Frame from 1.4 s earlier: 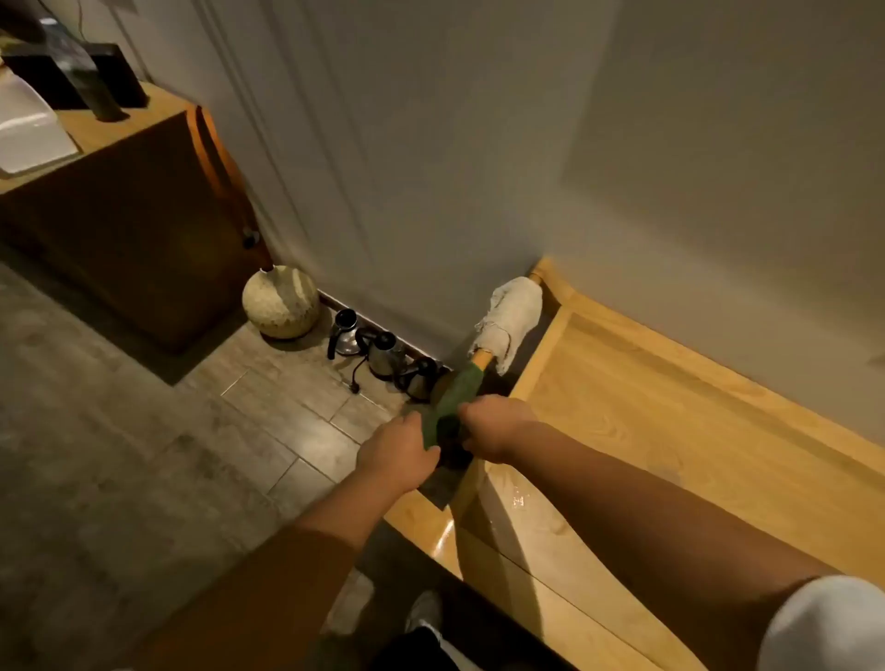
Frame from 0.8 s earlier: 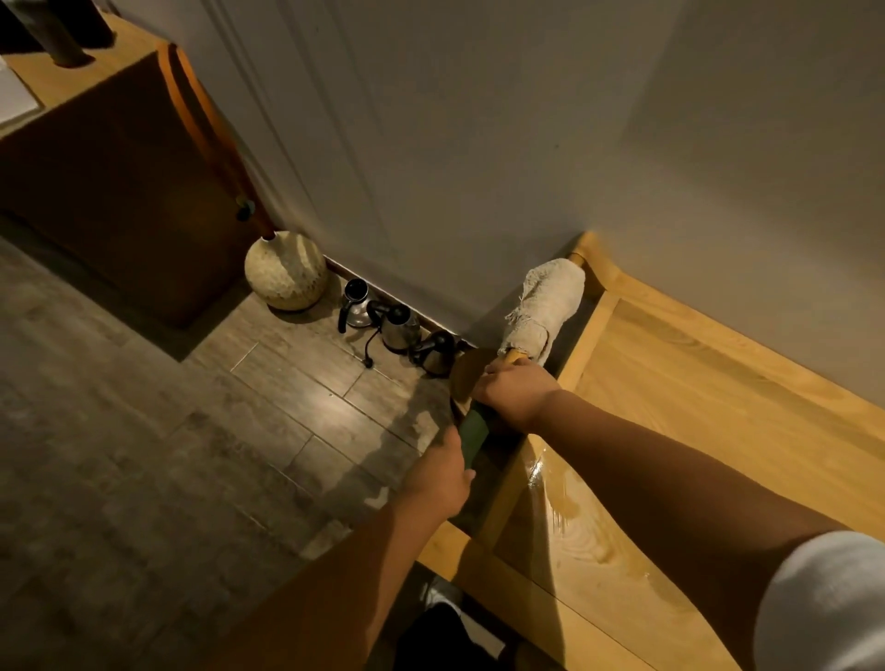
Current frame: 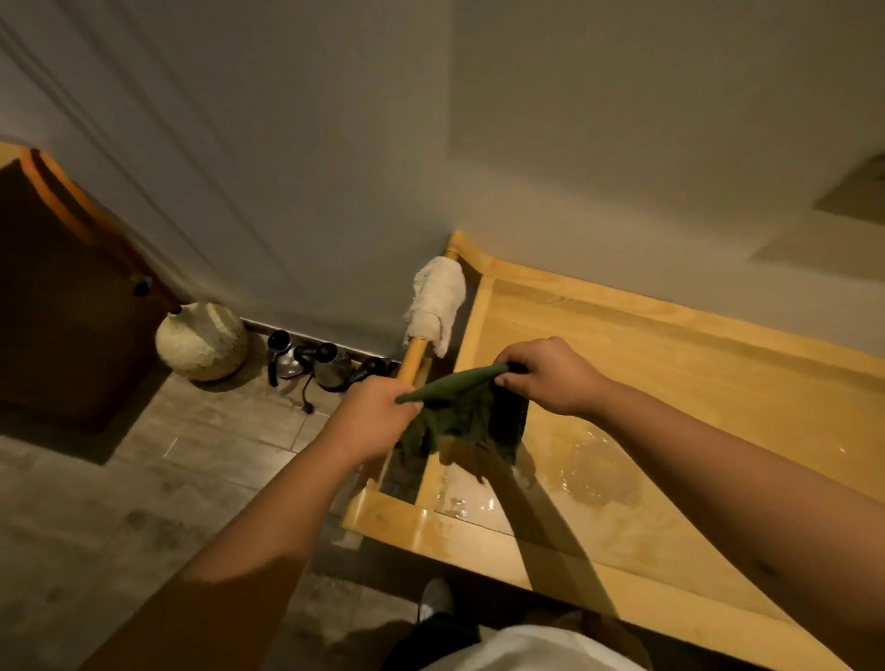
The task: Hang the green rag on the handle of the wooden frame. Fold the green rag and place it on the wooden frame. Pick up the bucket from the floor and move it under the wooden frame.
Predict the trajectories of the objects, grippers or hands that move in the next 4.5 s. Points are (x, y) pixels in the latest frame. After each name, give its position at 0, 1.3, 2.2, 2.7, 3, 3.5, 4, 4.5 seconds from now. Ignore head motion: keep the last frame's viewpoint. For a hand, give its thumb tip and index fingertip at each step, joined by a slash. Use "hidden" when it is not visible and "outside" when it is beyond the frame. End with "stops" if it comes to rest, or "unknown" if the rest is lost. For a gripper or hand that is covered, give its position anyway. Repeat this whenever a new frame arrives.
green rag: (460, 411) (801, 649) (767, 613) stops
beige bucket with scraps: (592, 634) (592, 634) (592, 634) (592, 634) (592, 634) (587, 664) (580, 653) outside
left hand: (413, 400)/(418, 422) (761, 633)/(767, 620) outside/(689, 648) outside outside outside outside outside
right hand: (496, 379)/(493, 380) (869, 661)/(866, 651) outside outside outside outside outside outside

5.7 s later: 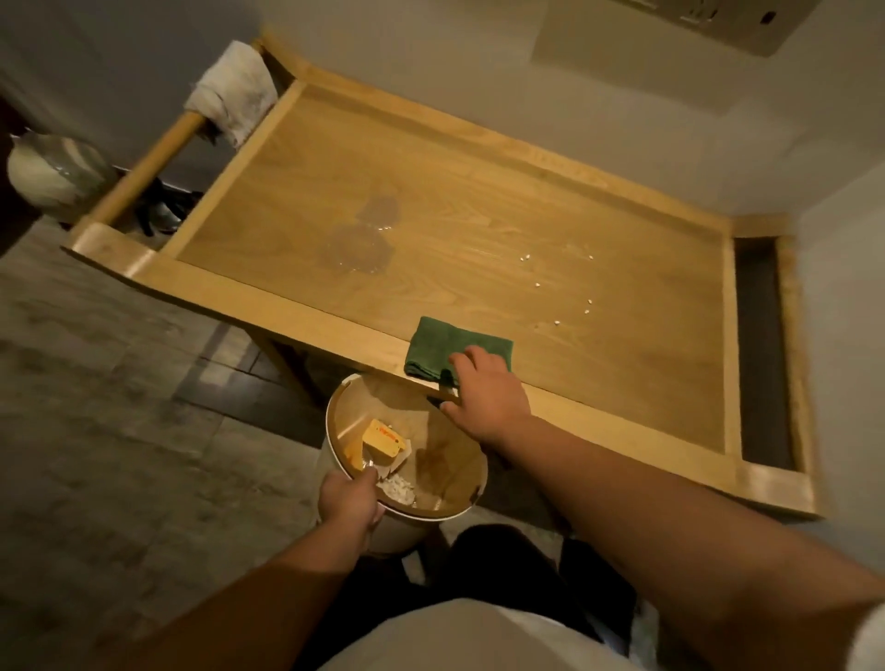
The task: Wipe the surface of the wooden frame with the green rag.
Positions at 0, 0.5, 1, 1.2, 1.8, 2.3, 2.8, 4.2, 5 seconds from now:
green rag: (454, 349) (442, 349) (462, 387) (457, 399) (604, 290) (592, 284) (549, 354) (594, 249) (538, 278)
beige bucket with scraps: (404, 454) (444, 446) (483, 456) (501, 458) (516, 460) (514, 461) (512, 458) (501, 460) (502, 457)
left hand: (368, 473)/(363, 482) (430, 476)/(426, 482) (475, 483)/(465, 483) (492, 488)/(483, 491) (504, 476)/(500, 484) (504, 472)/(498, 481) (502, 472)/(496, 479) (492, 468)/(485, 474) (492, 463)/(488, 468)
right hand: (440, 403)/(453, 357) (473, 400)/(437, 356) (497, 412)/(462, 376) (500, 405)/(469, 390) (626, 283)/(620, 278) (621, 303)/(604, 272) (591, 384)/(562, 349) (628, 241)/(602, 218) (577, 306)/(543, 275)

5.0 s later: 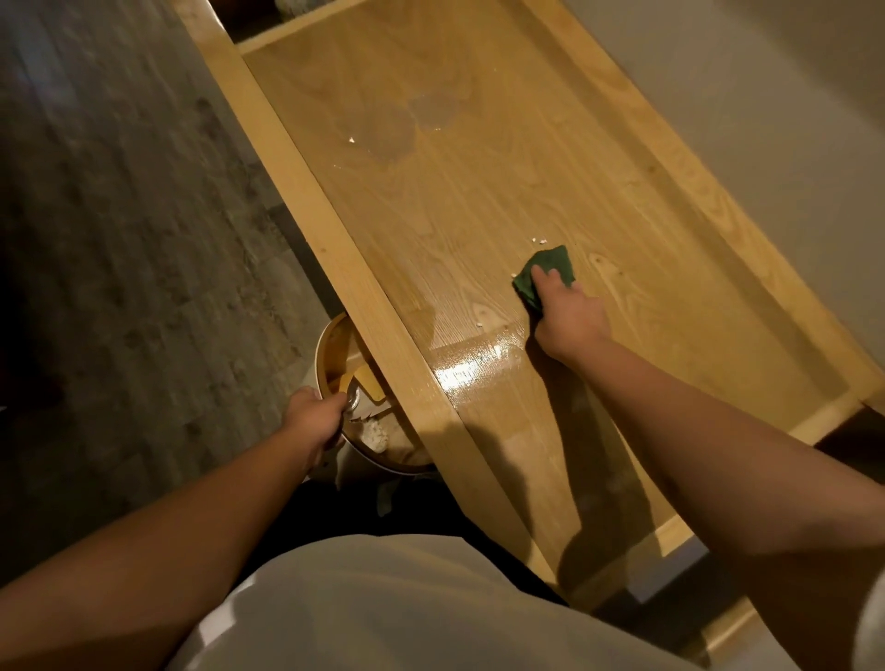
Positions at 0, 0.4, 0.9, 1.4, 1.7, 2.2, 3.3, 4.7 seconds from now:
green rag: (545, 274) (463, 297) (381, 339) (403, 360) (553, 260) (546, 220) (342, 361) (544, 172)
beige bucket with scraps: (365, 404) (367, 404) (366, 408) (355, 396) (358, 396) (356, 395) (338, 387) (288, 276)
left hand: (346, 399)/(340, 400) (346, 399)/(336, 404) (344, 400)/(334, 407) (331, 398)/(326, 401) (334, 394)/(329, 401) (332, 392)/(324, 395) (308, 386)/(300, 390) (262, 276)/(262, 280)
right hand: (548, 324)/(538, 266) (458, 331)/(456, 290) (392, 371)/(370, 338) (403, 330)/(392, 321) (555, 235)/(546, 227) (554, 225)/(550, 211) (352, 345)/(335, 347) (557, 154)/(565, 156)

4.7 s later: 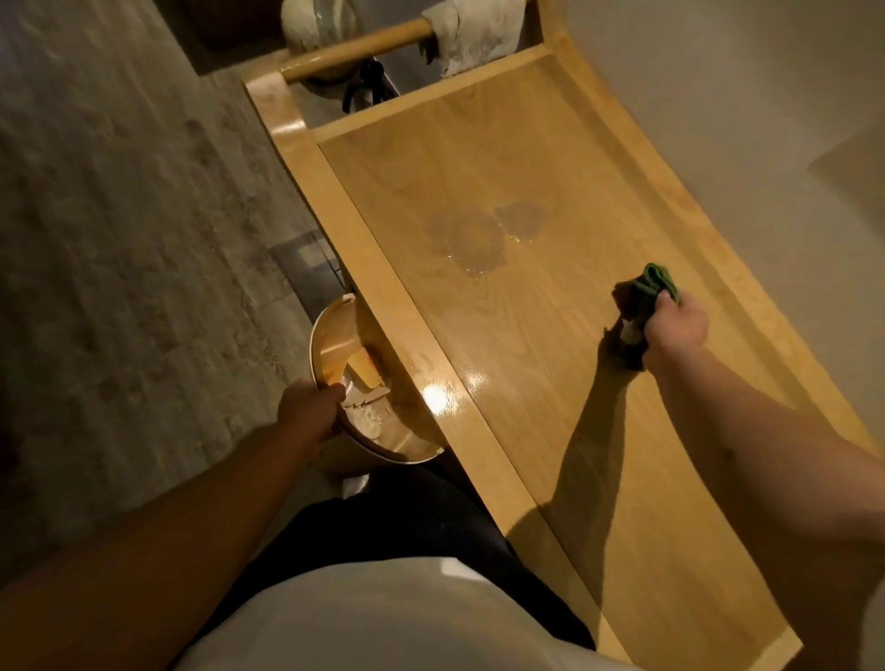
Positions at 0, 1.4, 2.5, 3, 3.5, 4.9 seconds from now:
green rag: (643, 304) (456, 280) (429, 252) (336, 328) (353, 315) (364, 269)
beige bucket with scraps: (366, 387) (339, 352) (340, 352) (328, 351) (322, 344) (324, 336)
left hand: (342, 391)/(335, 389) (309, 345)/(302, 350) (317, 345)/(304, 353) (306, 343)/(295, 351) (290, 346)/(286, 351) (298, 329)/(285, 337)
right hand: (664, 295)/(663, 291) (472, 254)/(461, 246) (429, 278)/(424, 257) (342, 337)/(339, 329) (359, 286)/(344, 290) (376, 299)/(346, 276)

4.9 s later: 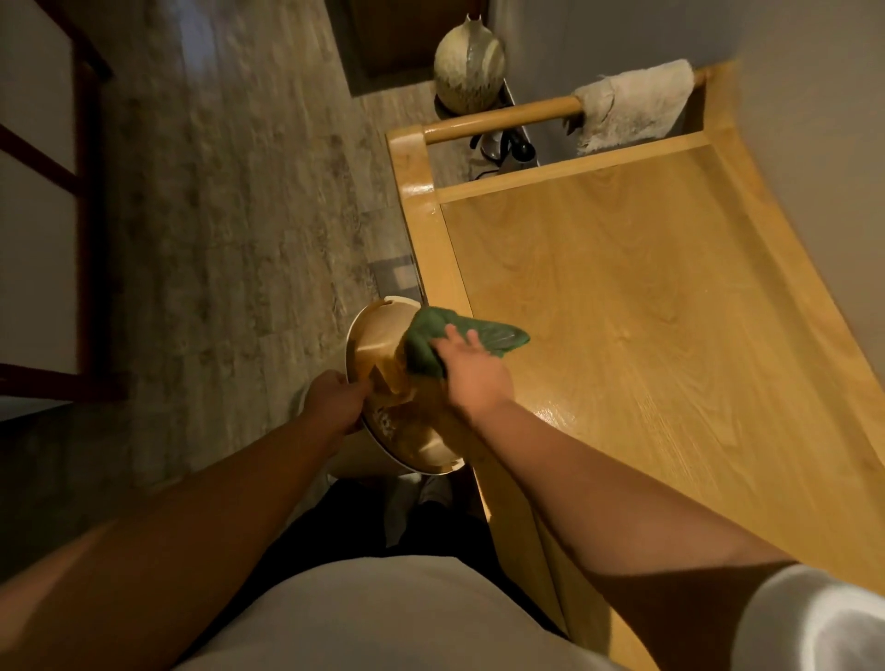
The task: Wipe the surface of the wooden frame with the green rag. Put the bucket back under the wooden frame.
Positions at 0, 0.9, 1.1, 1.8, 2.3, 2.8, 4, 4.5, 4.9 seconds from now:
green rag: (454, 339) (553, 243) (573, 235) (440, 223) (385, 256) (499, 257) (462, 508) (447, 529) (451, 517)
beige bucket with scraps: (398, 394) (377, 349) (373, 323) (368, 292) (363, 299) (364, 304) (389, 443) (397, 460) (401, 470)
left hand: (377, 382)/(363, 386) (350, 350)/(339, 354) (342, 317)/(333, 324) (335, 275)/(330, 277) (330, 282)/(322, 284) (327, 299)/(323, 295) (351, 448)/(348, 446) unknown
right hand: (457, 372)/(434, 341) (569, 232)/(566, 221) (591, 214)/(583, 209) (444, 258)/(451, 214) (399, 262)/(394, 236) (511, 293)/(516, 257) (458, 511)/(469, 490) (448, 534)/(450, 519) (460, 517)/(449, 511)

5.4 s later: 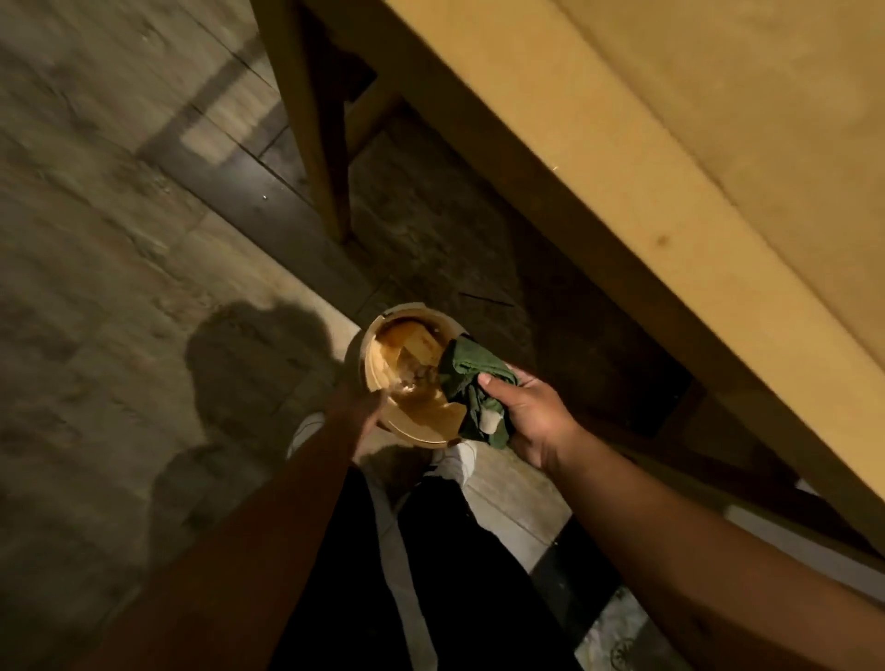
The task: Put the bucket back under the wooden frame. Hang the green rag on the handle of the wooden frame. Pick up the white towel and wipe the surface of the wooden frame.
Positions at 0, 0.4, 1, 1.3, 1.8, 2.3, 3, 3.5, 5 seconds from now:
green rag: (474, 387) (554, 519) hidden hidden hidden hidden hidden outside outside
left hand: (388, 392)/(372, 384) (499, 502)/(555, 386) unknown
right hand: (477, 384)/(468, 372) (552, 528)/(518, 482) unknown

